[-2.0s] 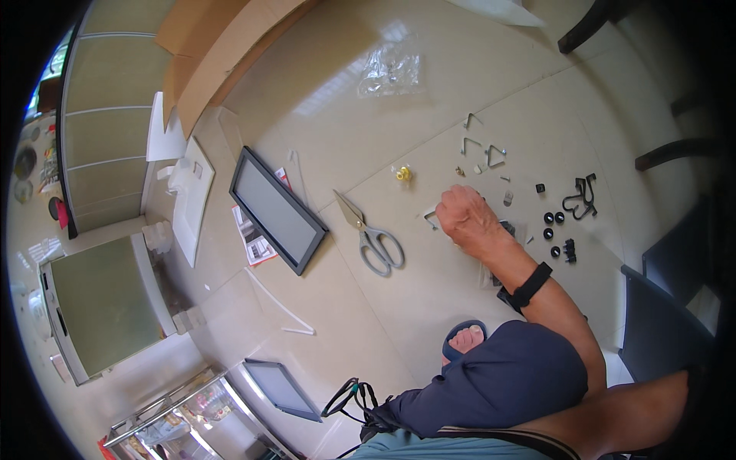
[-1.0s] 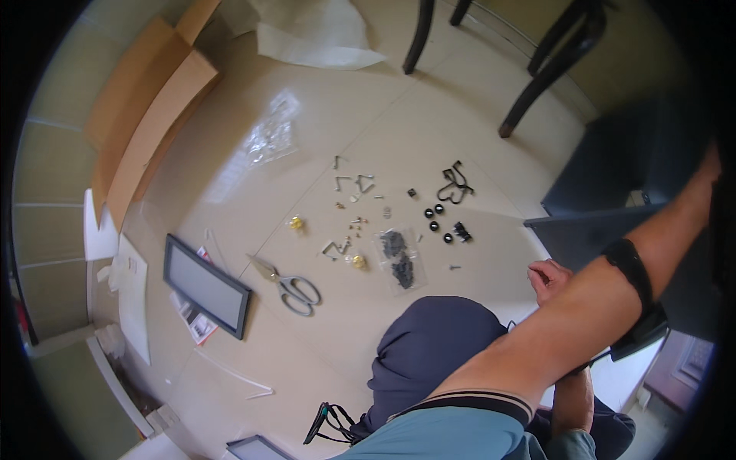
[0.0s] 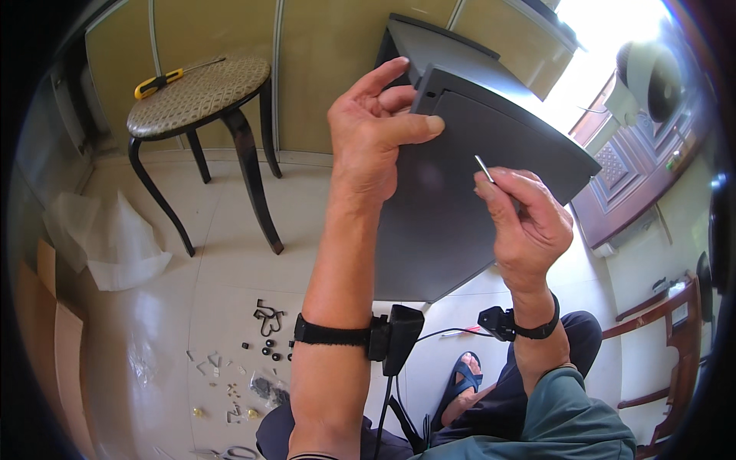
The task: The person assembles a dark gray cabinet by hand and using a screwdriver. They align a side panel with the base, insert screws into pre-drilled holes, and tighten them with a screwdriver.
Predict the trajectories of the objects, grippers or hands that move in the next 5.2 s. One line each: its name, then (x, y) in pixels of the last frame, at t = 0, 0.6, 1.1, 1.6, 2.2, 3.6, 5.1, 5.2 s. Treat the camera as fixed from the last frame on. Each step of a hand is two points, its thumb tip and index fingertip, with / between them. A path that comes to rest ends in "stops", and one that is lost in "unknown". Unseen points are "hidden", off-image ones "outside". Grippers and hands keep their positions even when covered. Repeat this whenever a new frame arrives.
silver screw: (484, 169) (435, 100) hidden hidden hidden hidden (437, 108) (433, 102)
left hand: (438, 122)/(404, 66) (432, 116)/(401, 65) (461, 107)/(422, 58) (467, 109)/(429, 59) (412, 107)/(413, 64) (419, 80)/(423, 82) (432, 117)/(400, 73) (427, 113)/(398, 71)
right hand: (484, 183)/(491, 176) (445, 118)/(452, 111) (467, 85)/(464, 74) (522, 80)/(507, 60) (447, 104)/(459, 104) (438, 102)/(464, 123) (523, 170)/(513, 199) (519, 219)/(512, 239)

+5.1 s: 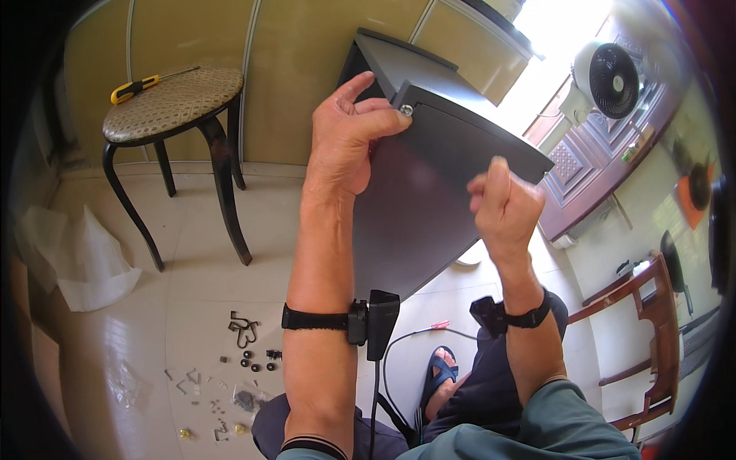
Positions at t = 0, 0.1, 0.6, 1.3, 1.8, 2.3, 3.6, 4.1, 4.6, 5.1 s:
silver screw: (407, 112) (404, 106) (398, 104) (390, 102) (396, 107) (404, 106) (405, 103) (407, 103) (410, 103) (402, 105)
red-handled screwdriver: (434, 328) (434, 328) (430, 322) (439, 274) (562, 167) (539, 163) (505, 152) (478, 128) (395, 158) (390, 155)
left hand: (405, 119)/(372, 80) (401, 115)/(370, 78) (391, 101)/(402, 69) (397, 109)/(365, 72) (398, 116)/(368, 78) (398, 116)/(367, 79) (397, 114)/(371, 77) (403, 115)/(375, 77) (406, 116)/(378, 77) (394, 106)/(378, 75)
right hand: (485, 163)/(477, 190) (481, 210)/(476, 229) (433, 308)/(432, 308) (444, 286)/(438, 276) (502, 190)/(512, 173) (483, 190)/(494, 170) (459, 202)/(456, 177) (448, 177)/(449, 150) (447, 185)/(444, 165) (462, 178)/(460, 155)

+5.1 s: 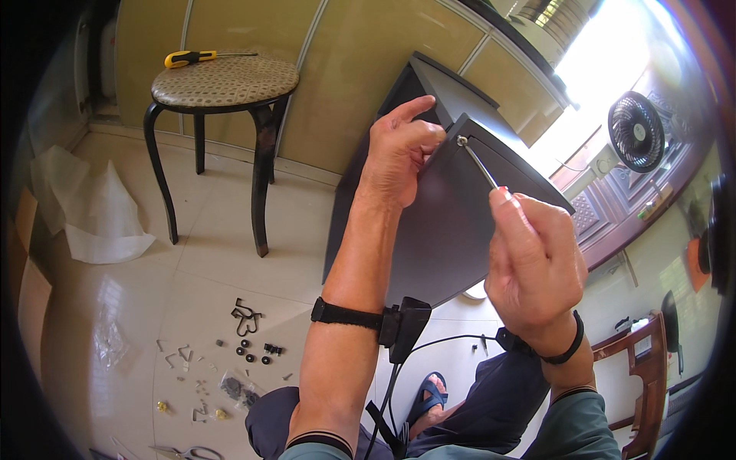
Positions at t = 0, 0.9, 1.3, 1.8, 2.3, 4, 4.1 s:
left hand: (445, 139)/(432, 105) (447, 119)/(429, 105) (449, 119)/(431, 104) (449, 119)/(430, 105) (448, 120)/(430, 105) (444, 120)/(450, 129) (444, 120)/(449, 129)
right hand: (499, 215)/(504, 195) (493, 219)/(495, 201) (483, 214)/(492, 199) (501, 214)/(510, 195) (499, 217)/(511, 196) (496, 198)/(517, 188) (496, 197)/(518, 187)

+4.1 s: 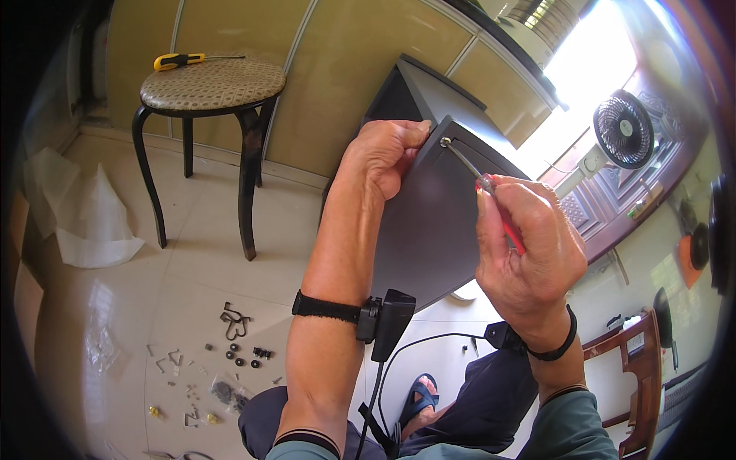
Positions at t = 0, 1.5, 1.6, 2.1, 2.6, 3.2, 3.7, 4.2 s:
red-handled screwdriver: (485, 184) (470, 193) (477, 187) (482, 187) (482, 187) (473, 198) (483, 201) (475, 194)
right hand: (481, 198)/(501, 187) (468, 215)/(480, 187) (477, 220)/(482, 197) (482, 223)/(494, 202) (479, 214)/(492, 194) (474, 217)/(487, 192) (468, 222)/(493, 194) (469, 220)/(473, 203)

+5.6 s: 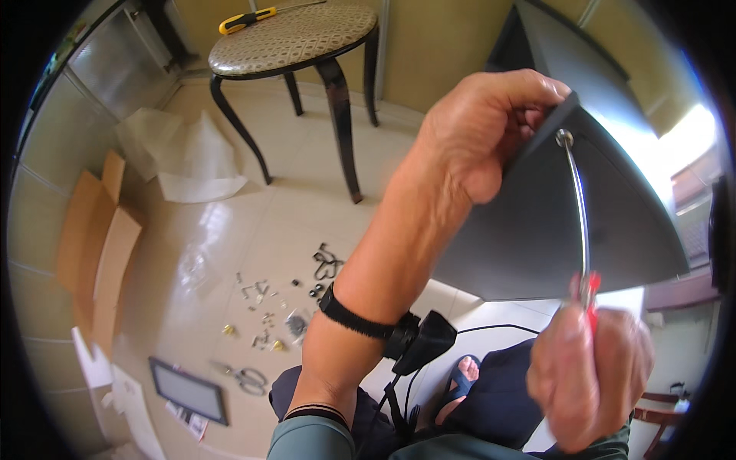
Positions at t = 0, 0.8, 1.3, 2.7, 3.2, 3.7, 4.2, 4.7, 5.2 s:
silver screw: (563, 138) hidden hidden (494, 222) (491, 222) (503, 215) (512, 202) (521, 198) (545, 169)
red-handled screwdriver: (585, 285) (485, 331) (487, 336) (488, 336) (486, 331) (492, 293) (502, 330) (506, 273) (548, 283)
left hand: (549, 81)/(557, 98) (517, 129)/(517, 143) (508, 134)/(517, 141) (510, 121)/(502, 151) (500, 129)/(500, 153) (504, 133)/(505, 159) (492, 129)/(497, 158) (489, 127)/(498, 161) (501, 129)/(505, 158)
right hand: (561, 323)/(576, 288) (493, 373)/(490, 330) (472, 425)/(491, 339) (488, 354)/(489, 350) (506, 314)/(472, 328) (507, 292)/(454, 295) (465, 288)/(477, 296) (503, 278)/(461, 260) (547, 241)/(506, 218)

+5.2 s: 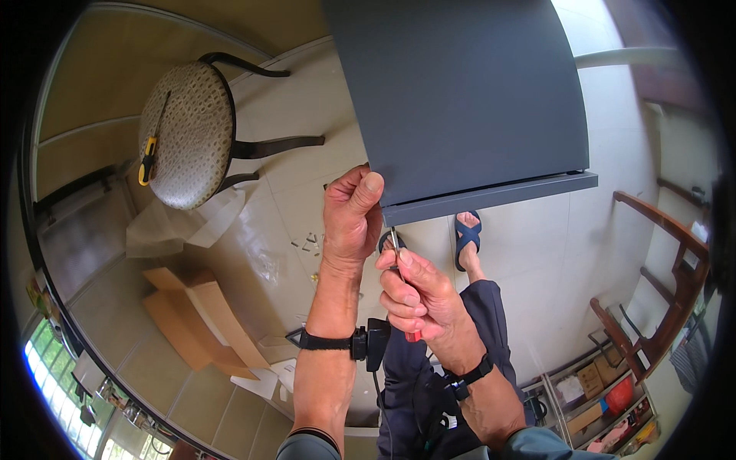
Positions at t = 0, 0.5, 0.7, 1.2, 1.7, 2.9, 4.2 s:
red-handled screwdriver: (404, 282) (405, 280) (402, 286) (397, 284) (400, 278) (405, 261) (411, 280)
left hand: (369, 176)/(384, 174) (365, 208)/(371, 173) (390, 239)/(369, 196) (388, 229)/(351, 216) (386, 232)/(349, 207) (403, 226)/(362, 213) (410, 231)/(363, 219)
right hand: (410, 249)/(381, 264) (404, 246)/(383, 261) (412, 240)/(392, 268) (403, 253)/(380, 268) (393, 281)/(399, 250) (408, 262)/(383, 268) (414, 252)/(413, 303)

